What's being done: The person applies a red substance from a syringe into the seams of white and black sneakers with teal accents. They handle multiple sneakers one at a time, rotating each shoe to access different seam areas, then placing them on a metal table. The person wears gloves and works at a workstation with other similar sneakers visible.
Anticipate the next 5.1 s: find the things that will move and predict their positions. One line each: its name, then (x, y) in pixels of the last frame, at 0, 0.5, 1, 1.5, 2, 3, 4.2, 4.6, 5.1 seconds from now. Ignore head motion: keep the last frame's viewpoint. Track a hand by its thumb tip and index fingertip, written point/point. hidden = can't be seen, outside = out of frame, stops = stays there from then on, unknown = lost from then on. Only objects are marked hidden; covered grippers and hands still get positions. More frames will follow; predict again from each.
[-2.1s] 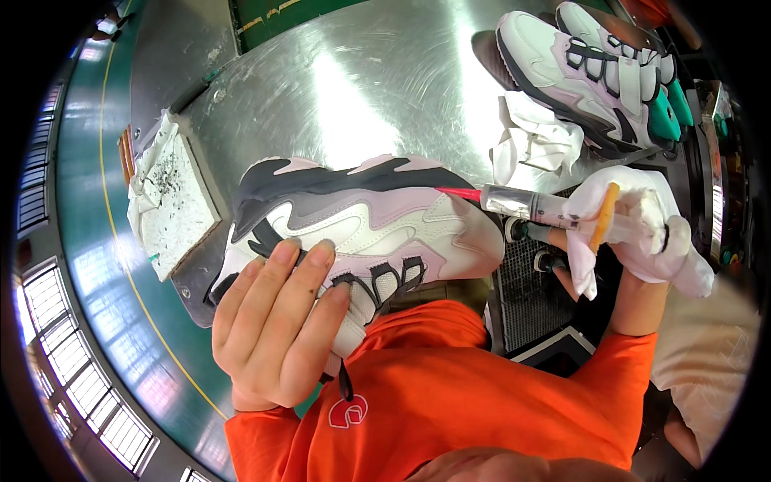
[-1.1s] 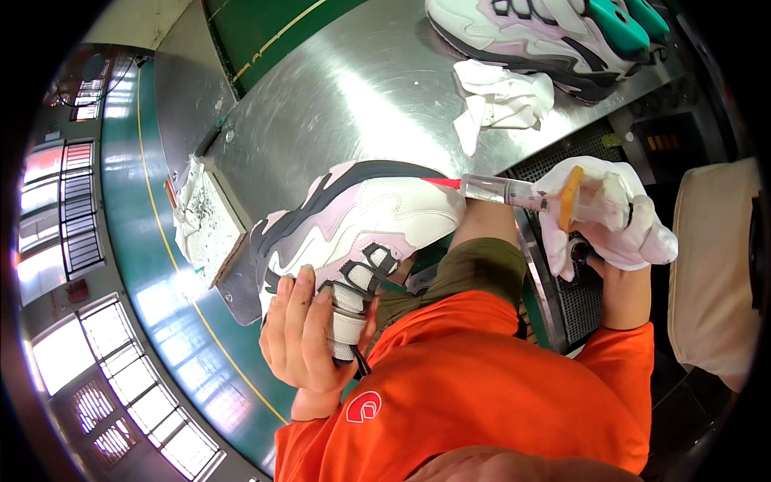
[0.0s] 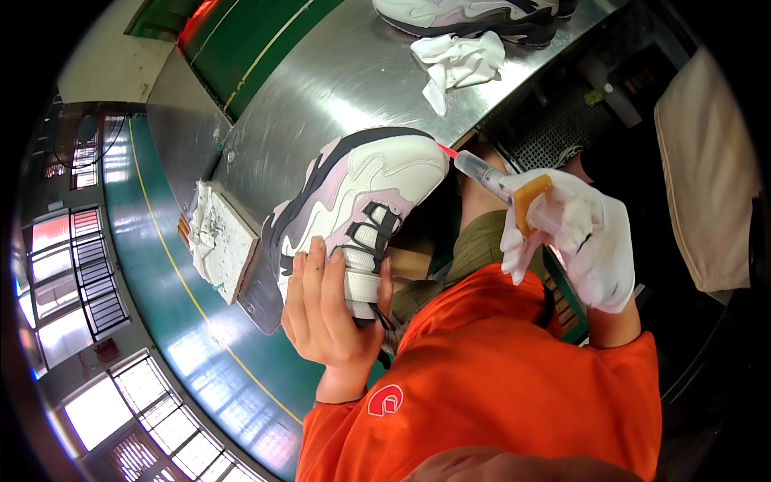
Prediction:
syringe with red nozzle: (492, 178) (476, 194) (452, 191) (486, 140) (479, 96) (255, 51) outside (472, 79) (470, 112)
white, pink and black sneaker: (352, 211) (353, 188) (340, 170) (326, 162) (275, 201) (253, 204) (274, 178) (221, 51) outside
left hand: (374, 260)/(334, 251) (347, 240)/(301, 209) (322, 204)/(280, 171) (330, 128)/(326, 75) (237, 164)/(220, 99) (222, 153)/(214, 94) (195, 159)/(198, 135) (136, 86)/(151, 76) outside
right hand: (536, 215)/(502, 183) (511, 334)/(483, 213) (473, 308)/(454, 221) (481, 264)/(482, 177) (478, 147)/(462, 93) unknown

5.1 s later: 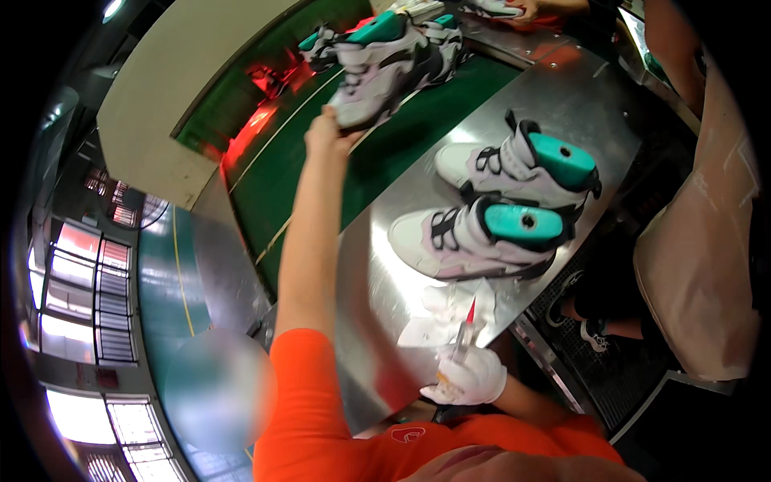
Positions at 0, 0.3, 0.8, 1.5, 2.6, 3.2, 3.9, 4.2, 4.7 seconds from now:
syringe with red nozzle: (461, 341) (474, 351) (460, 341) (467, 361) (493, 314) (438, 419) (451, 351) (442, 337) (479, 341)
white, pink and black sneaker: (379, 75) (476, 66) (454, 68) stops
white, pink and black sneaker: (476, 241) (476, 241) (482, 240) (282, 271) (334, 348) (334, 348) (320, 329) (311, 393) (349, 432)
left hand: (327, 103)/(338, 106) (451, 82)/(444, 91) (421, 200)/(419, 241) (217, 228)/(209, 214) (242, 438)/(250, 423) (249, 468)/(254, 456) (360, 363)/(317, 324) (327, 427)/(330, 405) (354, 466)/(351, 457)
right hand: (427, 384)/(438, 368) (425, 395)/(416, 379) (424, 390)/(435, 362) (448, 401)/(455, 358) (479, 330)/(499, 300) (410, 417)/(455, 406) (434, 388)/(448, 337) (434, 379)/(440, 327) (487, 375)/(470, 330)

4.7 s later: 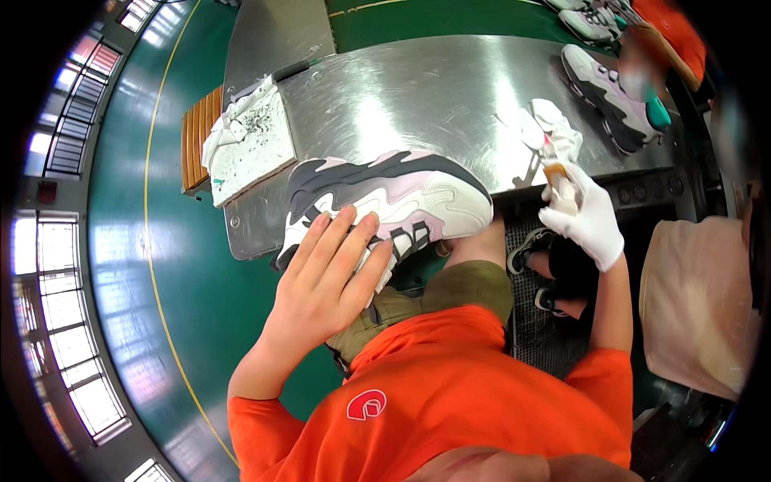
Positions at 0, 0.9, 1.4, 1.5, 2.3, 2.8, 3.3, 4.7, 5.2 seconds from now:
syringe with red nozzle: (557, 178) (502, 156) (519, 121) (555, 122) (523, 148) (498, 155) (489, 159) (528, 179) (529, 201)
white, pink and black sneaker: (385, 211) (377, 195) (379, 191) (381, 190) (378, 187) (370, 187) (379, 187) (387, 196) (395, 207)
left hand: (367, 267)/(379, 245) (371, 246)/(381, 230) (368, 246)/(382, 228) (368, 243)/(381, 225) (369, 236)/(382, 220) (368, 237)/(381, 221) (377, 236)/(381, 221) (365, 246)/(375, 227) (380, 264)/(374, 238)
right hand: (550, 215)/(547, 168) (639, 139)/(625, 176) (624, 164)/(570, 128) (590, 180)/(571, 136) (646, 145)/(577, 136) (627, 129)/(557, 130) (603, 126)/(542, 138) (573, 162)/(562, 170) (617, 241)/(574, 222)

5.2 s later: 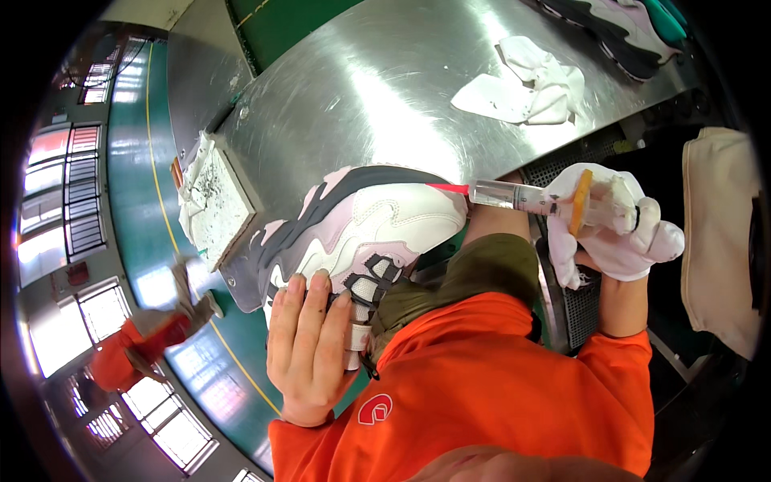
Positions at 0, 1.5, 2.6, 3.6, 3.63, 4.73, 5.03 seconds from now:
syringe with red nozzle: (520, 198) (487, 239) (479, 227) (246, 170) (249, 169) (374, 21) (493, 132)
white, pink and black sneaker: (359, 241) (378, 220) (336, 212) (223, 271) (227, 266) (297, 234) (233, 159)
left hand: (355, 313)/(334, 298) (324, 287)/(303, 224) (437, 185)/(440, 157) (189, 214)/(204, 158) (190, 212)/(205, 158) (218, 185)/(234, 149) (145, 111)/(170, 99)
right hand: (646, 243)/(586, 216) (492, 374)/(505, 332) (490, 343)/(484, 255) (349, 273)/(295, 141) (356, 264)/(296, 143) (473, 220)/(418, 49) (459, 244)/(469, 184)

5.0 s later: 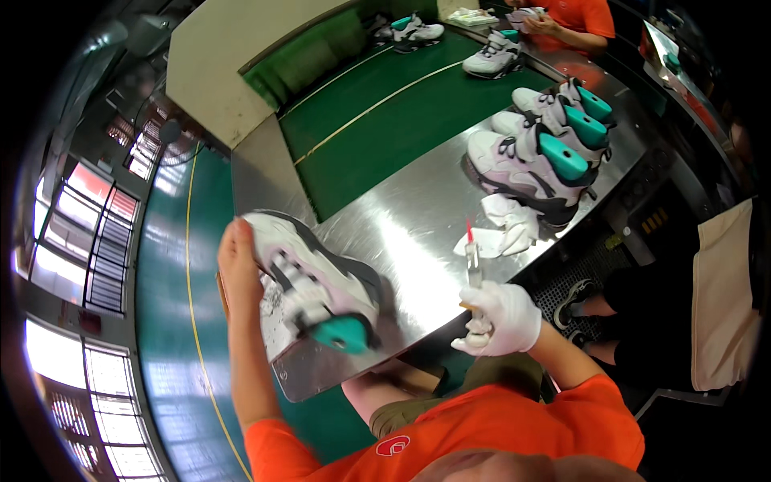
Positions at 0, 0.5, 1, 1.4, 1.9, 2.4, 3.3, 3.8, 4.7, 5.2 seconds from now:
syringe with red nozzle: (473, 265) (489, 276) (496, 278) (515, 298) (503, 271) (508, 265) (452, 270) (431, 264) (484, 248) (449, 266)
white, pink and black sneaker: (313, 280) (455, 57) (495, 72) stops
white, pink and black sneaker: (528, 171) (528, 171) (526, 174) (524, 155) (350, 268) (368, 295) (375, 330) stops
left hand: (241, 225)/(256, 222) (419, 70)/(434, 70) (487, 115)/(472, 155) (466, 107)/(450, 124) (354, 165)/(359, 165) (369, 303)/(358, 258) (363, 372)/(362, 362) (361, 372)/(361, 360) stops
right hand: (460, 341)/(461, 299) (456, 309)/(475, 299) (455, 306)/(470, 290) (478, 356)/(500, 313) (488, 323)/(495, 270) (505, 318)/(503, 270) (548, 264)/(487, 245) (522, 252)/(457, 221) (558, 246)/(518, 249) (528, 208)/(495, 244)

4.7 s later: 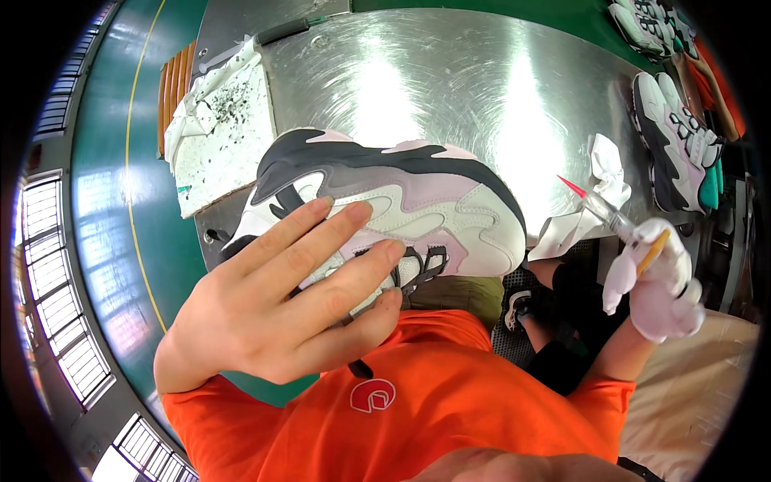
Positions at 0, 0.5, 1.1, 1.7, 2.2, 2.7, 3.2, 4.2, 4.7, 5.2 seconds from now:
syringe with red nozzle: (608, 214) (556, 198) (547, 208) (564, 218) (568, 243) (556, 262) (566, 294) (519, 285) (483, 261) (579, 230)
white, pink and black sneaker: (379, 211) (373, 213) (384, 217) (391, 218) (397, 222) (393, 228) (394, 229) (425, 209) (414, 185) (405, 209)
left hand: (350, 289)/(368, 291) (355, 296)/(369, 293) (351, 299)/(364, 305) (354, 299)/(364, 300) (350, 300)/(367, 297) (369, 318)/(372, 306) (368, 313)/(373, 301) (344, 285)/(376, 237) (334, 251)/(359, 160) (333, 282)/(357, 232)
right hand: (685, 311)/(645, 259) (700, 257)/(653, 252) (701, 249)/(647, 238) (696, 254)/(639, 242) (674, 279)/(618, 269) (628, 317)/(599, 282) (609, 347)/(568, 302) (477, 412)/(519, 312) (448, 367)/(488, 294) (500, 315)/(539, 269)

